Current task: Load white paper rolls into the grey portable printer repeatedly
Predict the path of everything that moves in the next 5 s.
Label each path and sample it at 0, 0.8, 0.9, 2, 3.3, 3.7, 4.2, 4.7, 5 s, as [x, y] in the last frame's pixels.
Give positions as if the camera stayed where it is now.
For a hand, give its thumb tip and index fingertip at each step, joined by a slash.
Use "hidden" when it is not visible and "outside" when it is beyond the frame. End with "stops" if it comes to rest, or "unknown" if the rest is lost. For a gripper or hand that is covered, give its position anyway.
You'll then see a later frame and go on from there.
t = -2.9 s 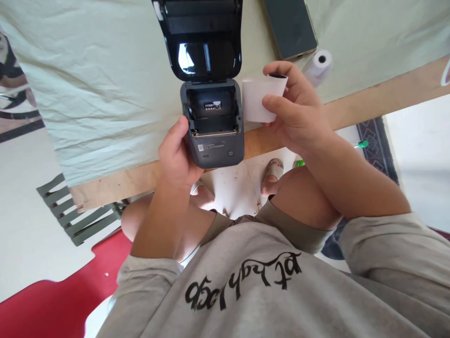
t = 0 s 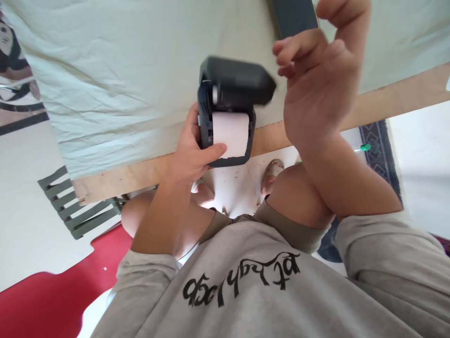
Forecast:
white paper roll with wide black core: [231, 128] [229, 160] [230, 159] [233, 120] [291, 83] [274, 91] [271, 88] stops
white paper roll with narrow core: [324, 68] [324, 68] [324, 68] [324, 68] [324, 68] [324, 68] [318, 68] [333, 64] [328, 67]
left hand: [229, 147]/[211, 105] [224, 135]/[220, 111] [222, 132]/[220, 109] [215, 117]/[221, 109] [211, 111]/[220, 110] [210, 112]/[219, 109] [212, 110]/[219, 112] stops
right hand: [256, 66]/[252, 47] [233, 151]/[228, 94] [232, 147]/[228, 92] [274, 64]/[281, 82] [268, 97]/[282, 86] [270, 106]/[281, 73] [302, 88]/[312, 60] [329, 60]/[329, 42] [335, 53]/[328, 49]

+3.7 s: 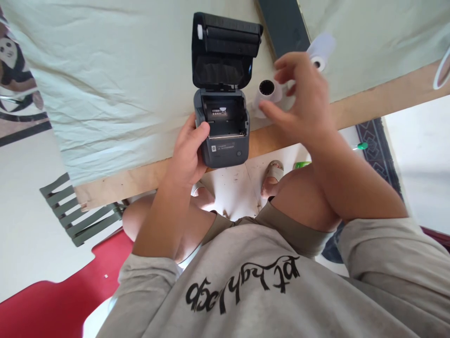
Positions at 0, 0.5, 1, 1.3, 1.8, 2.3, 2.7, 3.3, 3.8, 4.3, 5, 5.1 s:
white paper roll with narrow core: [316, 65] [306, 73] [321, 69] [316, 72] [323, 70] [330, 37] [227, 107] [217, 132] [228, 152] [225, 157] [228, 154] [228, 153]
left hand: [206, 118]/[215, 115] [207, 116]/[215, 117] [205, 115]/[214, 117] [205, 117]/[214, 119] [204, 118]/[215, 119] [204, 117]/[215, 116] [205, 120]/[213, 114] [216, 134]/[212, 116] [225, 155]/[207, 109] [219, 138]/[210, 107] stops
right hand: [264, 110]/[272, 79] [295, 91]/[302, 65] [318, 65]/[317, 48] [322, 58]/[316, 55] [325, 52]/[316, 49] [311, 64]/outside [236, 118]/[222, 104] [224, 157]/[234, 148] [263, 86]/[251, 65] [228, 140]/[218, 118] [279, 64]/[296, 5] [283, 66]/[299, 2]

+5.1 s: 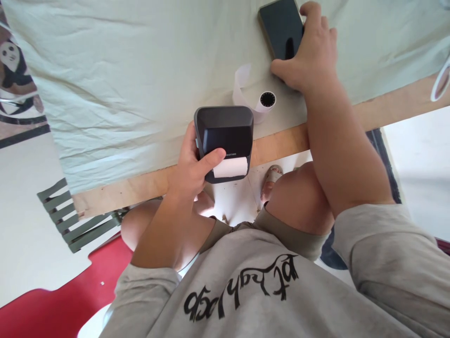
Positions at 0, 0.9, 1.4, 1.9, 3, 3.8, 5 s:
white paper roll with wide black core: [264, 106] [264, 106] [264, 106] [264, 106] [264, 106] [264, 106] [273, 103]
white paper roll with narrow core: [231, 167] [231, 167] [231, 166] [232, 151] hidden [326, 88] [333, 82]
left hand: [223, 149]/[213, 121] [193, 126]/[212, 125] [194, 124]/[215, 124] [197, 122]/[214, 121] [206, 132]/[212, 119] [204, 128]/[214, 119] [206, 132]/[214, 124]
right hand: [285, 77]/[301, 16] [249, 141]/[236, 129] [243, 143]/[236, 134] [247, 129]/[246, 131] unknown

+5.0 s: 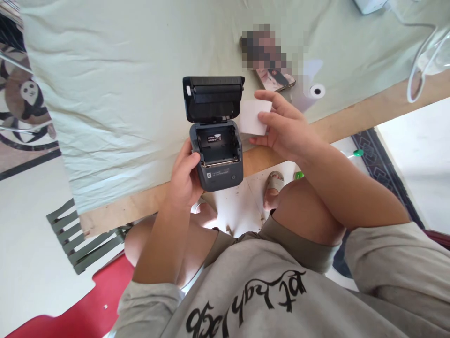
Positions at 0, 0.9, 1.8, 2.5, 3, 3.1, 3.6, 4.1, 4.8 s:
white paper roll with wide black core: [259, 117] [261, 116] [218, 137] [220, 155] [224, 172] [224, 172] [222, 174] [221, 175] [222, 156]
left hand: [198, 150]/[206, 141] [197, 149]/[206, 137] [197, 149]/[206, 137] [216, 163]/[207, 139] [221, 176]/[196, 126] [219, 175]/[198, 127] [203, 151]/[206, 136] [186, 141]/[205, 141] [200, 147]/[208, 136]
right hand: [254, 115]/[253, 99] [258, 111]/[257, 99] [233, 143]/[216, 140] [248, 111]/[252, 114] [246, 113]/[235, 104] [229, 138]/[221, 118] [219, 156]/[211, 122] [225, 169]/[213, 128] [242, 137]/[226, 125]

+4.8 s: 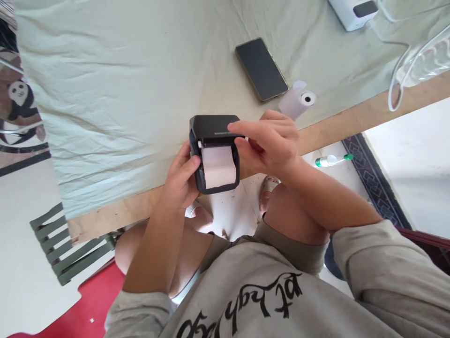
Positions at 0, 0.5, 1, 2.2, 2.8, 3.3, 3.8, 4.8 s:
white paper roll with wide black core: [218, 160] [216, 153] [267, 124] [252, 124] stops
white paper roll with narrow core: [298, 102] [298, 102] [298, 102] [296, 101] [297, 101] [296, 104] [290, 100] [216, 160]
left hand: [196, 151]/[204, 140] [200, 151]/[204, 136] [199, 151]/[204, 143] [198, 149]/[206, 141] [198, 151]/[206, 142] [198, 150]/[207, 142] [200, 149]/[207, 142] [217, 167]/[205, 138]
right hand: [236, 142]/[221, 130] [222, 143]/[218, 144] [257, 120]/[243, 107] [285, 111]/[297, 88] [296, 95]/[301, 83] [300, 86]/[295, 91] [277, 116]/[281, 69] [225, 179]/[229, 170]

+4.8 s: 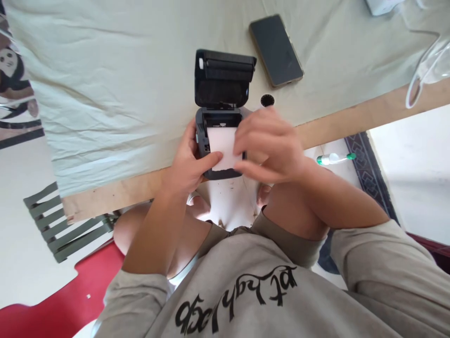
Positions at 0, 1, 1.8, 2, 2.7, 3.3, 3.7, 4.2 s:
white paper roll with narrow core: [223, 144] [226, 167] [218, 166] [220, 146] [224, 146] [335, 77] [319, 92] [323, 93]
left hand: [223, 151]/[211, 120] [215, 146]/[209, 125] [183, 124]/[205, 124] [195, 131]/[207, 124] [204, 140]/[211, 128] [200, 132]/[206, 128] stops
right hand: [233, 162]/[237, 154] [232, 149]/[223, 142] [223, 157]/[220, 128] [238, 125]/[238, 119] [232, 148]/[223, 136] [310, 86]/[326, 78] [302, 106]/[326, 72] [256, 121]/[254, 98]

